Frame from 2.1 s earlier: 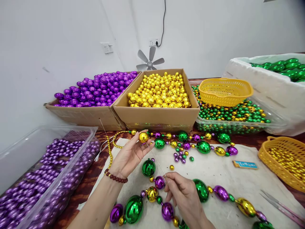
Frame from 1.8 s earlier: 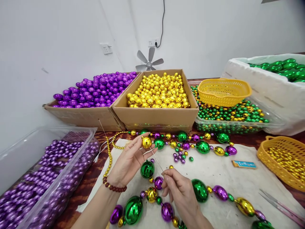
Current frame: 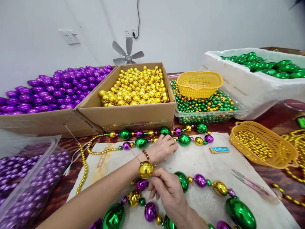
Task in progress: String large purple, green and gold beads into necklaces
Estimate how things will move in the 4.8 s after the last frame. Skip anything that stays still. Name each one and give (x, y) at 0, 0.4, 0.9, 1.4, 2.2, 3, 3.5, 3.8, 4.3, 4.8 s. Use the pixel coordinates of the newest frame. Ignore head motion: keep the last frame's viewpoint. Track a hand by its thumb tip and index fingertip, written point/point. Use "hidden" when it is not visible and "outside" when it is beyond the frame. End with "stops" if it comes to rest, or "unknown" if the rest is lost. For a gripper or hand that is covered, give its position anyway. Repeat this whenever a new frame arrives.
purple, green and gold bead necklace: (143, 204) (143, 204) (143, 204) (143, 204) (144, 203) (149, 202) (154, 201) (145, 201) (140, 206) (142, 205)
large gold bead: (146, 169) (142, 162) (139, 168) (136, 156) hidden (121, 162) (108, 169) (107, 173) (100, 175) (103, 180)
small green bead: (138, 147) (118, 143) (114, 146) (128, 148) hidden hidden (105, 163) (109, 164) hidden hidden
long beading needle: (137, 158) (134, 151) (129, 158) (127, 147) (159, 128) (196, 119) hidden hidden hidden hidden
left hand: (174, 150)/(175, 150) (116, 143)/(122, 138) (112, 147)/(116, 142) (125, 148)/(130, 141) (151, 140)/(153, 145) (134, 152)/(136, 157) (104, 159)/(110, 156) (112, 157)/(117, 158) (110, 161)/(116, 162) (108, 164)/(113, 163)
right hand: (153, 176)/(150, 184) (148, 170)/(146, 176) (145, 175)/(144, 181) (145, 163)/(144, 157) (159, 125)/(159, 127) (188, 125)/(186, 129) (210, 159)/(213, 163) (150, 158)/(143, 146) (113, 150)/(112, 156) (104, 149)/(107, 152)

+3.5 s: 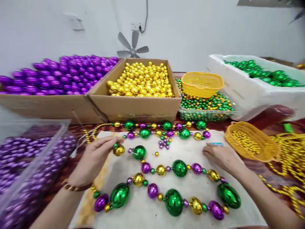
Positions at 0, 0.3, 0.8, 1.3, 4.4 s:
purple, green and gold bead necklace: (155, 183) (147, 182) (143, 185) (144, 186) (149, 184)
large gold bead: (119, 150) (118, 152) (112, 154) (111, 161) (113, 168)
small green bead: (116, 145) (120, 146) hidden hidden (110, 163)
pink thread snips: (237, 174) (237, 174) (237, 174) (237, 174) (131, 139)
left hand: (116, 141)/(120, 139) (123, 140)/(127, 141) (121, 142)/(126, 144) (116, 147)/(119, 147) (109, 157)/(111, 161)
right hand: (206, 151)/(208, 155) (157, 143)/(151, 132) (125, 133)/(124, 138) (117, 132)/(119, 134) (146, 139)/(140, 137)

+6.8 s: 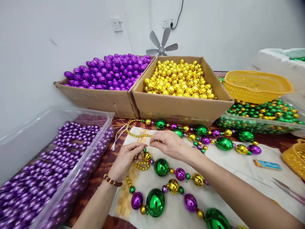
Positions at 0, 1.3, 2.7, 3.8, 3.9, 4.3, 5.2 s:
purple, green and gold bead necklace: (174, 186) (172, 185) (172, 185) (172, 185) (172, 184) (172, 184) outside
large gold bead: (147, 156) (147, 156) (149, 156) (151, 159) (149, 156) (151, 150) (174, 164)
small green bead: (145, 150) (145, 152) (144, 150) (148, 154) (146, 150) (147, 146) (164, 148)
left hand: (145, 147)/(146, 148) (144, 148)/(143, 155) (139, 148)/(141, 149) (144, 146)/(147, 146) (143, 145)/(145, 144) (143, 142)/(144, 143) (139, 100)/(141, 107)
right hand: (154, 143)/(151, 146) (151, 141)/(150, 145) (145, 144)/(144, 145) (145, 151)/(144, 152) (145, 145)/(145, 147) (148, 141)/(151, 142) (208, 113)/(203, 137)

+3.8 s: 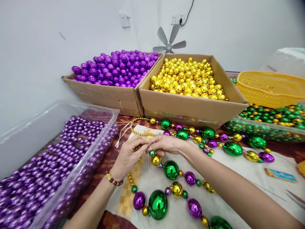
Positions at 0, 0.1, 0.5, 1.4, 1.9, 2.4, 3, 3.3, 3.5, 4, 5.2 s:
large gold bead: (156, 160) (154, 156) (156, 150) (195, 175) hidden hidden hidden hidden hidden hidden hidden
small green bead: (152, 153) (151, 149) (151, 145) (183, 154) hidden hidden hidden hidden hidden hidden hidden
left hand: (148, 146)/(152, 145) (148, 144)/(150, 143) (148, 141)/(149, 142) (152, 97)/(155, 104) unknown
right hand: (150, 150)/(148, 151) (150, 144)/(150, 146) (153, 140)/(156, 142) unknown

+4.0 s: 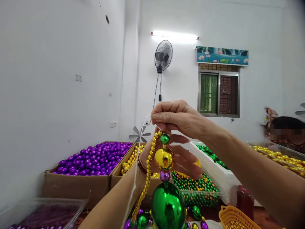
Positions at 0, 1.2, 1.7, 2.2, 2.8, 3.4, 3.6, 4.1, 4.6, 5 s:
purple, green and gold bead necklace: (164, 191) (169, 183) (170, 180) (174, 196) outside outside outside outside outside outside
large gold bead: (164, 158) (178, 106) (187, 115) (171, 133) (150, 186) (119, 214) (119, 217) outside outside outside
small green bead: (165, 139) (181, 97) (178, 111) (175, 124) (155, 177) (124, 205) (126, 207) (135, 228) outside outside
left hand: (162, 128)/(180, 141) (180, 100)/(186, 108) (153, 99)/(183, 97) (180, 124)/(178, 123) (161, 173)/(161, 171) (128, 198)/(126, 203) (129, 199)/(127, 202) (141, 216)/(138, 219) (145, 220)/(142, 224) (146, 228)/outside
right hand: (154, 118)/(156, 125) (190, 78)/(178, 91) unknown

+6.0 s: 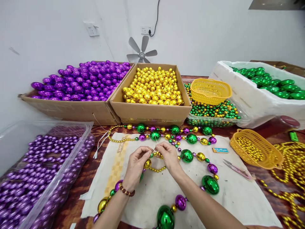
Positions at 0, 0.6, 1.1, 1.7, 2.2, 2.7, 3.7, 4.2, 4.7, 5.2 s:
large gold bead: (147, 163) (146, 164) (146, 162) (148, 161) (146, 158) (147, 160) (146, 159) (148, 155) (148, 161) (147, 161)
small green bead: (151, 155) (150, 161) (151, 159) (152, 157) (150, 152) (150, 154) (147, 152) (150, 149) (151, 154) (150, 154)
left hand: (152, 152)/(152, 152) (155, 150)/(154, 149) (154, 150)/(152, 150) (154, 151)/(150, 153) (150, 145)/(147, 147) (149, 145)/(146, 147) (146, 143)/(145, 145) (143, 140)/(141, 142) (152, 140)/(150, 142) (149, 144)/(149, 143)
right hand: (157, 146)/(155, 150) (156, 141)/(153, 144) (160, 149)/(160, 152) (157, 148)/(153, 148) (152, 148)/(151, 150) (153, 150)/(152, 151) (160, 140)/(159, 141) (169, 146)/(169, 148) (167, 147)/(167, 148) (141, 127)/(141, 129)

